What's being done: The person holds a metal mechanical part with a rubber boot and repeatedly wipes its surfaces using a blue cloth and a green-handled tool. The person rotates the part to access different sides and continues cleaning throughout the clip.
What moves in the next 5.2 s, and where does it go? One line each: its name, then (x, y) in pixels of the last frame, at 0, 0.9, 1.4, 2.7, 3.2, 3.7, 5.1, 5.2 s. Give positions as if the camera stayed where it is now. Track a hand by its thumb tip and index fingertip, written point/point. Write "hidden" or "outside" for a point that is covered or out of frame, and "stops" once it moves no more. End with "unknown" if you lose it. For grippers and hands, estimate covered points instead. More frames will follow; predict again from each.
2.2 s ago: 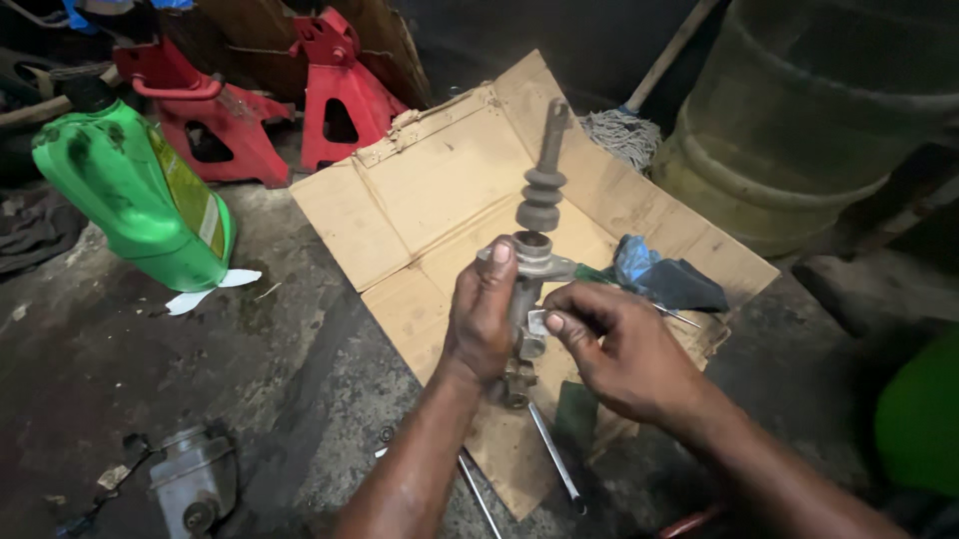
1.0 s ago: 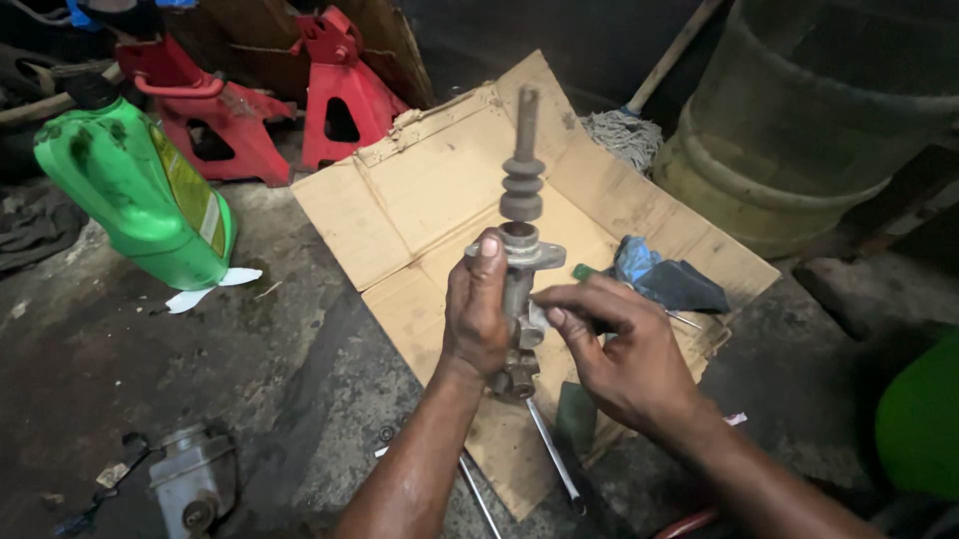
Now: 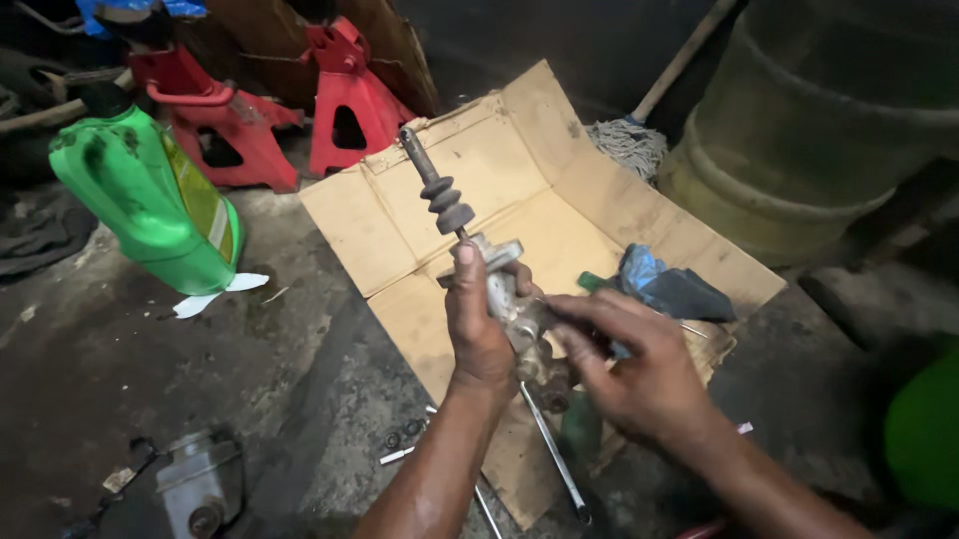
metal master cylinder with rubber boot: (503, 293) (505, 294) (515, 297) (537, 291) (543, 296) (535, 301) (535, 347) (541, 353)
small flat metal blade: (542, 311) (541, 306) (572, 280) hidden hidden (558, 309) hidden hidden
left hand: (458, 254)/(516, 262) (461, 235)/(512, 272) (481, 242)/(524, 284) (551, 270)/(548, 272) (577, 279)/(556, 287) (518, 266)/(543, 272) (517, 268)/(552, 309) (531, 273)/(559, 305)
right hand: (563, 320)/(554, 287) (561, 327)/(557, 299) (578, 311)/(571, 288) (578, 305)/(585, 294) (586, 315)/(594, 303) (579, 308)/(587, 316) (579, 334)/(554, 318) (586, 321)/(565, 302)

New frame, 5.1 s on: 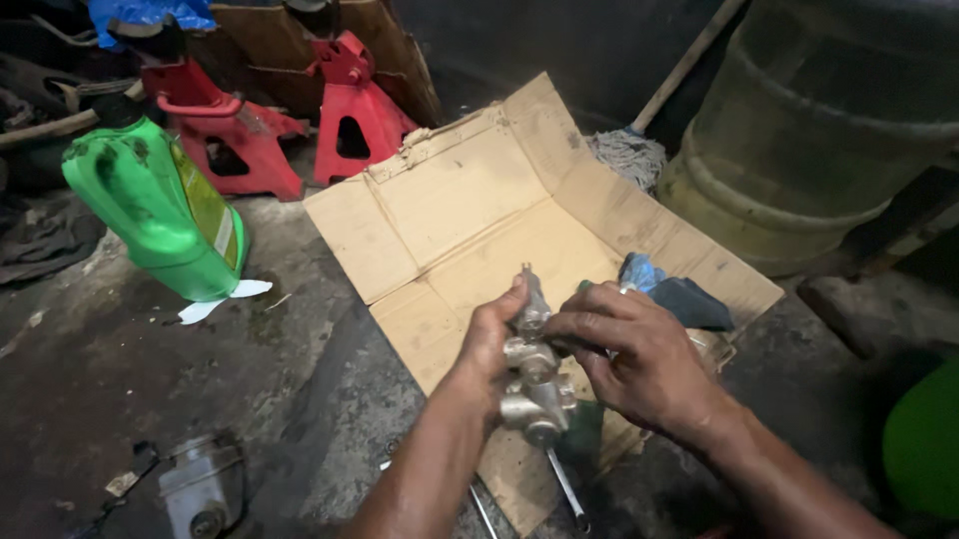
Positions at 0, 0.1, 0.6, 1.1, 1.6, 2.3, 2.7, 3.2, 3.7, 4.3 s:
metal master cylinder with rubber boot: (533, 353) (539, 360) (546, 370) (551, 372) (535, 347) (535, 332) (536, 332) (543, 332) (544, 333) (536, 335)
small flat metal blade: hidden hidden hidden hidden (543, 326) (578, 287) (562, 320) (573, 299) (581, 286) (548, 314)
left hand: (516, 275)/(551, 316) (529, 281)/(558, 312) (535, 280)/(570, 324) (552, 284)/(592, 335) (508, 290)/(548, 312) (512, 293)/(516, 307) (510, 289)/(499, 300) (519, 286)/(492, 296) (519, 288)/(489, 293) (505, 281)/(504, 294)
right hand: (576, 340)/(552, 325) (583, 328)/(562, 309) (584, 342)/(559, 321) (592, 330)/(566, 305) (566, 349)/(560, 325) (588, 320)/(586, 294) (580, 327)/(574, 306) (580, 327)/(575, 303) (581, 318)/(576, 295) (571, 320)/(568, 294)

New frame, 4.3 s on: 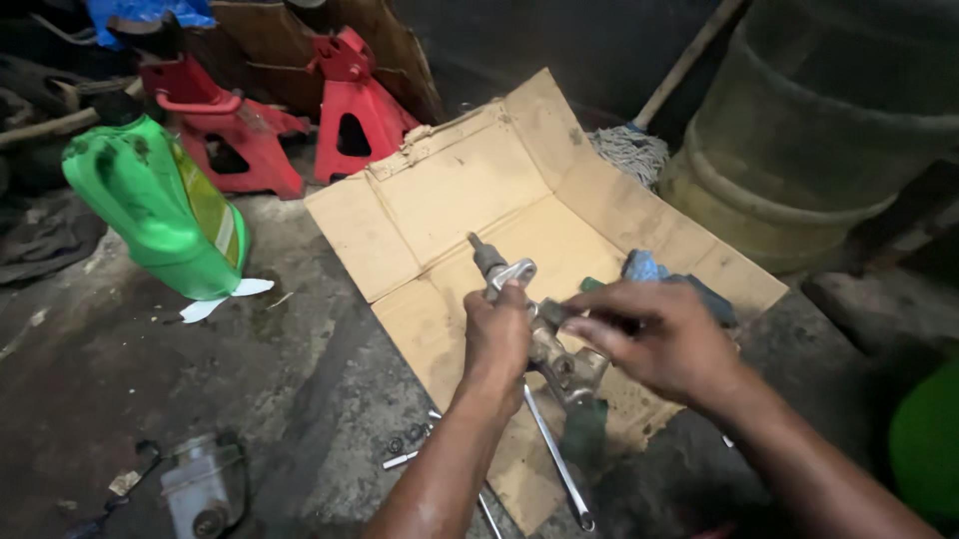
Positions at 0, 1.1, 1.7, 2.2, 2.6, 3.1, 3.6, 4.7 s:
metal master cylinder with rubber boot: (539, 332) (540, 328) (545, 342) (528, 310) (523, 313) (518, 310) (495, 299) (461, 294)
small flat metal blade: (551, 311) (561, 323) (555, 336) (550, 325) (551, 349) (551, 380) (551, 411) (551, 411)
dirty blue cloth: (673, 281) (673, 281) (673, 281) (673, 281) (673, 281) (673, 281) (639, 297) (540, 357)
left hand: (508, 278)/(507, 291) (521, 285)/(555, 301) (538, 292)/(570, 314) (510, 265)/(542, 277) (506, 276)/(537, 297) (490, 267)/(509, 272) (471, 260)/(485, 249) (437, 244)/(434, 237)
right hand: (575, 316)/(572, 291) (574, 315)/(577, 301) (591, 321)/(578, 307) (584, 339)/(576, 319) (589, 305)/(595, 293) (604, 321)/(598, 301) (651, 250)/(657, 247) (584, 361)/(606, 372)

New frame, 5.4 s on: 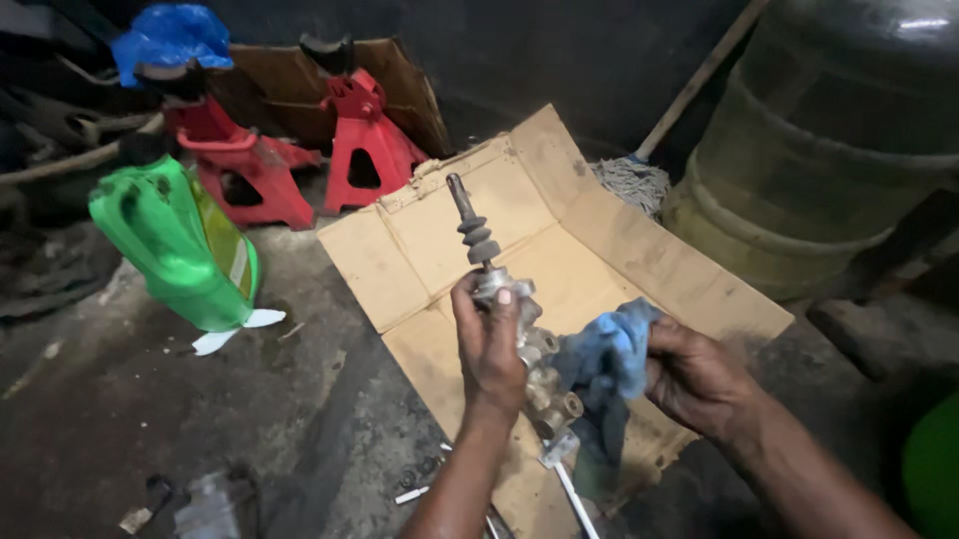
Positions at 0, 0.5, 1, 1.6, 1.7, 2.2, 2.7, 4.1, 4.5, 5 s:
metal master cylinder with rubber boot: (524, 329) (555, 321) (537, 320) (509, 314) (494, 312) (484, 319) (520, 325) (541, 335) (507, 322) (505, 324)
small flat metal blade: (560, 448) (560, 448) (560, 448) (560, 448) (560, 448) (566, 390) (572, 319) (559, 357) (556, 332) (559, 327)
dirty blue cloth: (607, 367) (600, 377) (591, 367) (643, 361) (673, 341) (650, 296) stops
left hand: (502, 291)/(495, 269) (560, 315)/(528, 287) (526, 297)/(509, 271) (475, 282)/(474, 253) (446, 274)/(452, 248) (418, 277)/(467, 261) (476, 282)/(508, 265) (499, 282)/(536, 281) (438, 286)/(488, 283) (431, 298)/(479, 291)
right hand: (636, 323)/(614, 318) (578, 334)/(566, 341) (563, 350)/(558, 348) (637, 292)/(638, 288) (672, 261)/(675, 249) (569, 422)/(555, 401) (580, 325)/(581, 318) (568, 353)/(575, 352) (570, 340)/(567, 326) (564, 335)/(556, 342)

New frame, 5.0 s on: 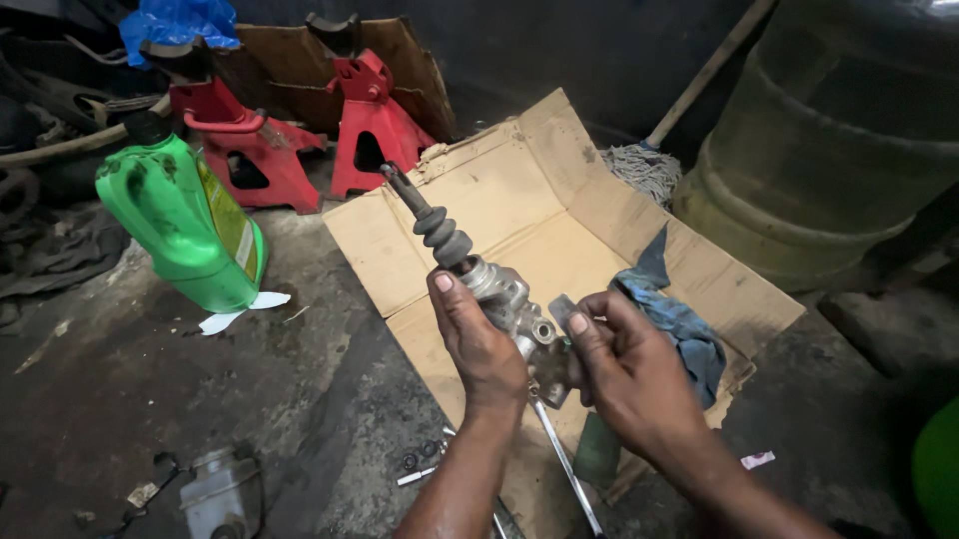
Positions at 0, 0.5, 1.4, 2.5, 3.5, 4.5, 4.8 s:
small flat metal blade: (563, 311) (556, 329) (551, 323) (549, 321) (554, 322) (535, 327) (537, 341)
left hand: (435, 281)/(484, 276) (439, 285)/(480, 279) (435, 274)/(477, 273) (449, 258)/(483, 268) (481, 280)/(485, 258) (471, 257)/(492, 253) (487, 291)/(486, 256)
right hand: (569, 321)/(561, 327) (560, 332)/(565, 328) (566, 326)/(569, 340) (574, 334)/(562, 316) (561, 332)/(567, 325) (548, 339)/(549, 337) (553, 345)/(547, 364)

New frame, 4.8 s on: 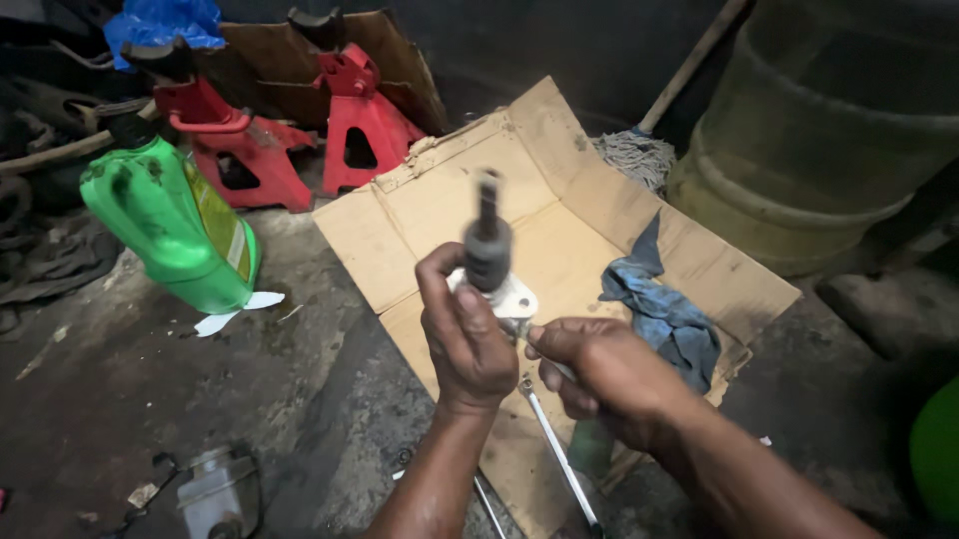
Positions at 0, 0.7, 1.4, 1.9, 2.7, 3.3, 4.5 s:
metal master cylinder with rubber boot: (502, 302) (492, 301) (479, 298) (477, 300) (492, 287) (545, 305) (564, 302)
small flat metal blade: (527, 332) (554, 290) (576, 306) (563, 347) (547, 402) hidden hidden
dark green abrasive pad: (590, 446) (590, 446) (590, 446) (590, 446) (594, 373) (597, 383) (600, 347)
left hand: (469, 283)/(470, 248) (422, 259)/(464, 261) (404, 254)/(460, 255) (391, 259)/(465, 238) (455, 254)/(457, 224) (533, 284)/(515, 246) (536, 280)/(534, 240)
right hand: (544, 336)/(538, 355) (564, 306)/(553, 288) (588, 316)/(588, 316) (547, 354)/(521, 348) (592, 359)/(586, 361) (576, 360)/(587, 353) (587, 346)/(593, 350)

